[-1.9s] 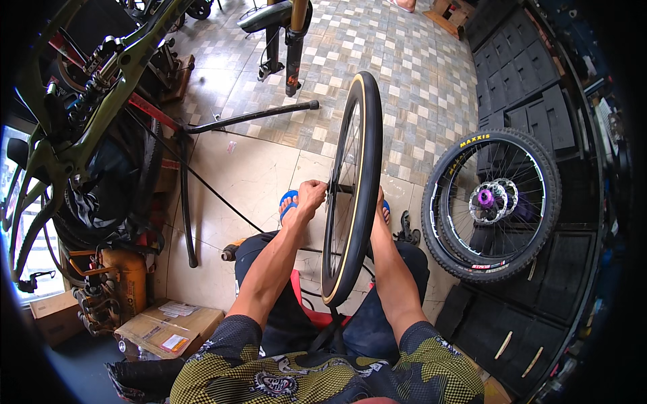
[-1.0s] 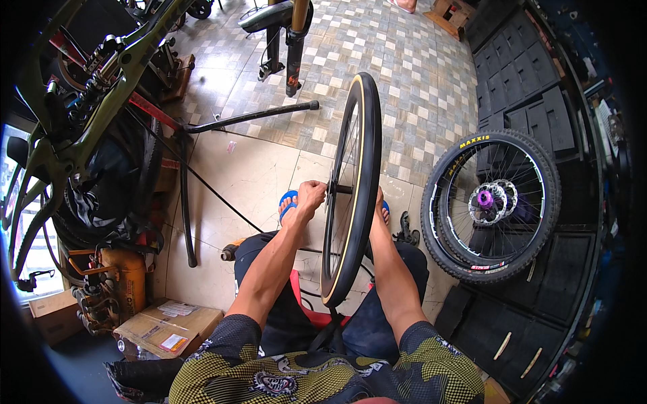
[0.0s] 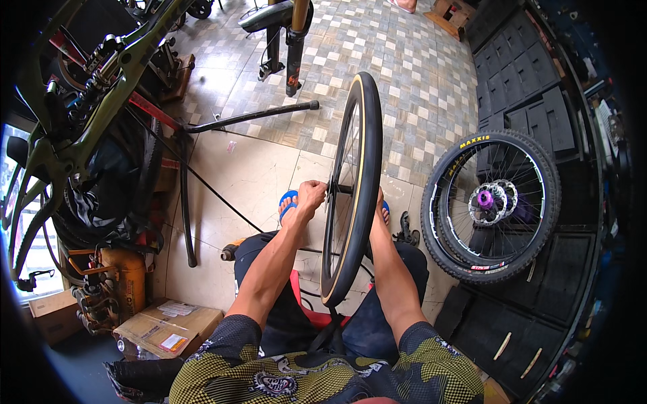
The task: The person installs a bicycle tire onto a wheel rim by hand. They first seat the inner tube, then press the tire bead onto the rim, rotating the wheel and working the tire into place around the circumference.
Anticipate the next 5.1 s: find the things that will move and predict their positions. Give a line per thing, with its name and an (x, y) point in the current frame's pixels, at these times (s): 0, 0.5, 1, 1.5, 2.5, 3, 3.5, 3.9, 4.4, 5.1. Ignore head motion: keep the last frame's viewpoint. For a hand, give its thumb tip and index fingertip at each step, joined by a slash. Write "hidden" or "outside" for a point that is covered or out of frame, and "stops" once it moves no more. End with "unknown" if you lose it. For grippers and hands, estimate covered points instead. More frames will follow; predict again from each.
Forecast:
black road bike wheel with tan-wall tire: (349, 190) (350, 194) (341, 185) (347, 196) (328, 224) (333, 250) (342, 270) (347, 279) (350, 269) (351, 277)
left hand: (324, 183)/(326, 188) (326, 186)/(327, 192) (339, 181)/(338, 171) (332, 174)/(320, 152) (238, 193)/(237, 173) (229, 216)/(226, 197) (286, 236)/(269, 209) (341, 242)/(308, 228) (363, 231)/(332, 223) (346, 247)/(327, 232)
right hand: (359, 190)/(363, 186) (359, 193)/(363, 190) (358, 187)/(364, 183) (401, 247)/(407, 239) (410, 232)/(433, 212) (402, 232)/(413, 205) (393, 257)/(415, 230) (398, 248)/(414, 241) (419, 236)/(428, 235) (406, 244)/(422, 241)

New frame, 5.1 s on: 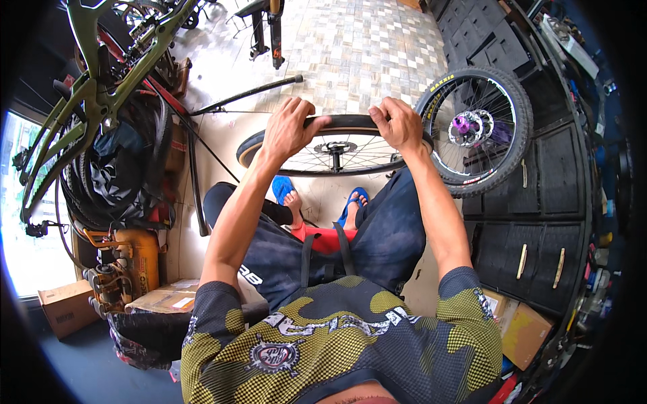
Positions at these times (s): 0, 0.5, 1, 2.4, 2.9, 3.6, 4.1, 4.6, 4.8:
black road bike wheel with tan-wall tire: (336, 150) (337, 155) (319, 150) (332, 150) (331, 153) (330, 154) (335, 156) (316, 126) (306, 140)
left hand: (325, 119)/(310, 113) (305, 148)/(304, 131) (256, 142)/(252, 119) (264, 125)/(262, 108) (260, 112)/(256, 98) (261, 115)/(255, 97) (259, 113)/(249, 109) (163, 55)/(167, 69) (144, 75)/(153, 87)
right hand: (369, 108)/(387, 117) (368, 126)/(386, 126) (400, 141)/(405, 120) (377, 114)/(385, 98) (386, 84)/(381, 82) (378, 88)/(379, 88) (402, 118)/(413, 110) (445, 8)/(453, 8) (461, 22)/(464, 20)

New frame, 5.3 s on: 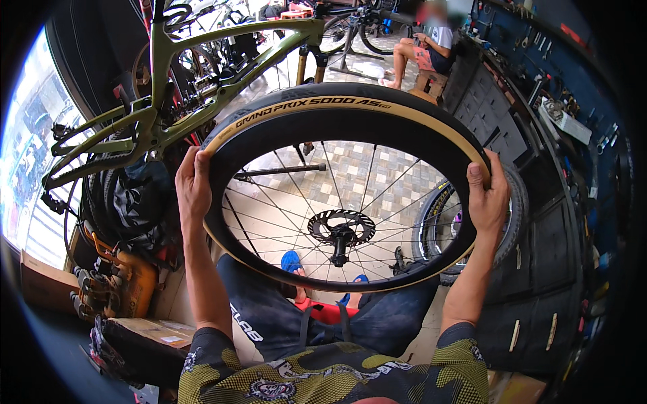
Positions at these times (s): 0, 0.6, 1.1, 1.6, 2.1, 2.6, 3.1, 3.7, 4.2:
black road bike wheel with tan-wall tire: (342, 230) (346, 233) (351, 233) (354, 234) (353, 236) (351, 246) (350, 251) (342, 240) (342, 225)
left hand: (202, 150)/(207, 161) (195, 156)/(201, 168) (192, 154)/(199, 166) (192, 155)/(196, 167) (186, 161)/(194, 169) (176, 188)/(189, 183) (178, 191)/(191, 182) (198, 162)/(202, 167) (237, 180)/(216, 157)
right hand: (470, 162)/(479, 152) (467, 167)/(477, 157) (465, 164)/(475, 154) (465, 165)/(474, 155) (467, 172)/(477, 159) (478, 205)/(489, 183) (481, 208)/(491, 187) (472, 173)/(481, 163) (475, 143)/(476, 137)

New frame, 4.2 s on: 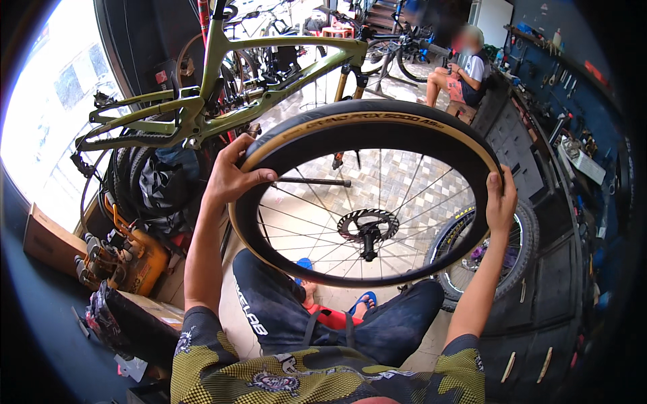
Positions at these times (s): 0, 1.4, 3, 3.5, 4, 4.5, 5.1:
black road bike wheel with tan-wall tire: (368, 229) (376, 221) (369, 255) (362, 250) (362, 251) (371, 250) (370, 250)
left hand: (281, 175)/(263, 152) (378, 50)/(338, 57) (255, 130)/(246, 146) (258, 125)/(248, 142) (257, 125)/(249, 141) (250, 123)/(244, 142) (331, 138)/(316, 103)
right hand: (491, 172)/(494, 168) (527, 173)/(522, 153) (494, 195)/(490, 199) (497, 188)/(493, 200) (495, 186)/(491, 199) (487, 185)/(489, 201) (465, 180)/(473, 193)

